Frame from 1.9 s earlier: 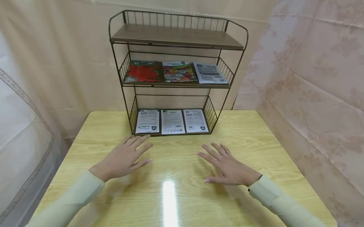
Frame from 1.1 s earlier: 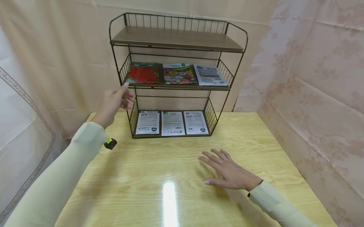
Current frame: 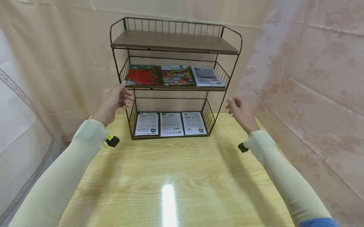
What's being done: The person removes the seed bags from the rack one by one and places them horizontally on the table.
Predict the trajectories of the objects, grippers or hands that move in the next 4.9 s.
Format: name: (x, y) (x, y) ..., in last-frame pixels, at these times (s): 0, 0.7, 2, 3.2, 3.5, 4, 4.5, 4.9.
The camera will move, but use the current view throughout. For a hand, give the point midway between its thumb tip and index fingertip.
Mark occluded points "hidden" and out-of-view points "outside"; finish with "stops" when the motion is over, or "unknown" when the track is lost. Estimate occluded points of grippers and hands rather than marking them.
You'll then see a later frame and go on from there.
red flower seed packet: (143, 75) (143, 75) (144, 77) (146, 81) (145, 82) (145, 88) (147, 100) (150, 112)
left hand: (131, 88) (131, 87) (130, 86) (136, 89) (135, 90) (136, 96) (137, 112) (140, 126)
right hand: (228, 101) (227, 85) (158, 89) (159, 87) (159, 88) (160, 97) (166, 106) (169, 121)

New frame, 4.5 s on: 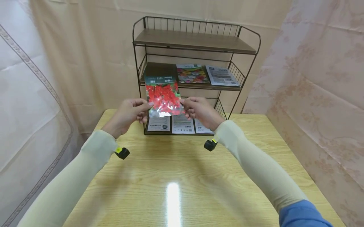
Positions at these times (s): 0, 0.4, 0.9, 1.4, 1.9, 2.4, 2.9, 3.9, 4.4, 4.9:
red flower seed packet: (163, 96) (166, 109) (167, 119) (169, 128) (174, 140) (179, 149) (184, 156) (184, 160) (184, 162) (185, 164)
left hand: (153, 107) (156, 121) (155, 132) (156, 140) (162, 152) (166, 161) (172, 167) (173, 169) (172, 171) (172, 172)
right hand: (181, 104) (183, 118) (183, 129) (184, 138) (189, 151) (193, 161) (197, 168) (198, 169) (198, 171) (198, 172)

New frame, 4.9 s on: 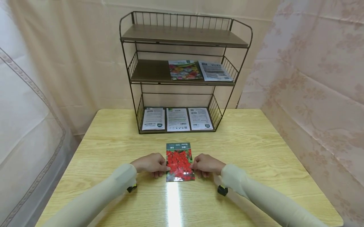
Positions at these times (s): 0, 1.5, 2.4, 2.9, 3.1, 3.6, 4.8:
left hand: (167, 171) (172, 82) (177, 80) (177, 80) (177, 81) (177, 81) (173, 81)
right hand: (194, 169) (205, 82) (201, 77) (201, 75) (202, 74) (199, 75) (199, 82)

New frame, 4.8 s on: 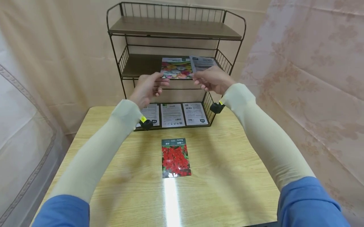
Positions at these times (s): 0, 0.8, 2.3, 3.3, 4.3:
multicolored flower seed packet: (177, 68) (175, 69) (167, 81) (155, 106) (145, 127)
left hand: (166, 76) (162, 76) (157, 94) (142, 125) (130, 146)
right hand: (193, 77) (188, 81) (184, 93) (174, 122) (163, 144)

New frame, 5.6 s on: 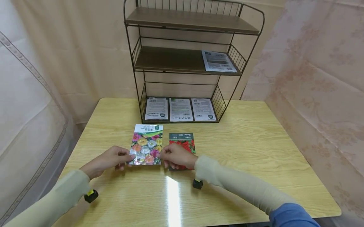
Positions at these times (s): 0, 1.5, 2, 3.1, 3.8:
multicolored flower seed packet: (147, 145) (143, 154) stops
left hand: (134, 160) (129, 162) (143, 140) (200, 86) (211, 75)
right hand: (161, 159) (165, 157) (165, 149) (229, 82) (236, 72)

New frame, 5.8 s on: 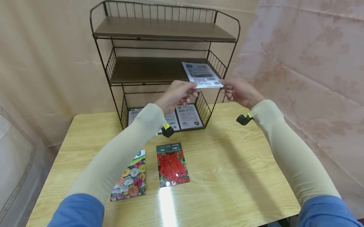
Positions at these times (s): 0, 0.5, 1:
white printed seed packet: (202, 75) (203, 76) (204, 83)
left hand: (199, 89) (196, 87) (198, 99)

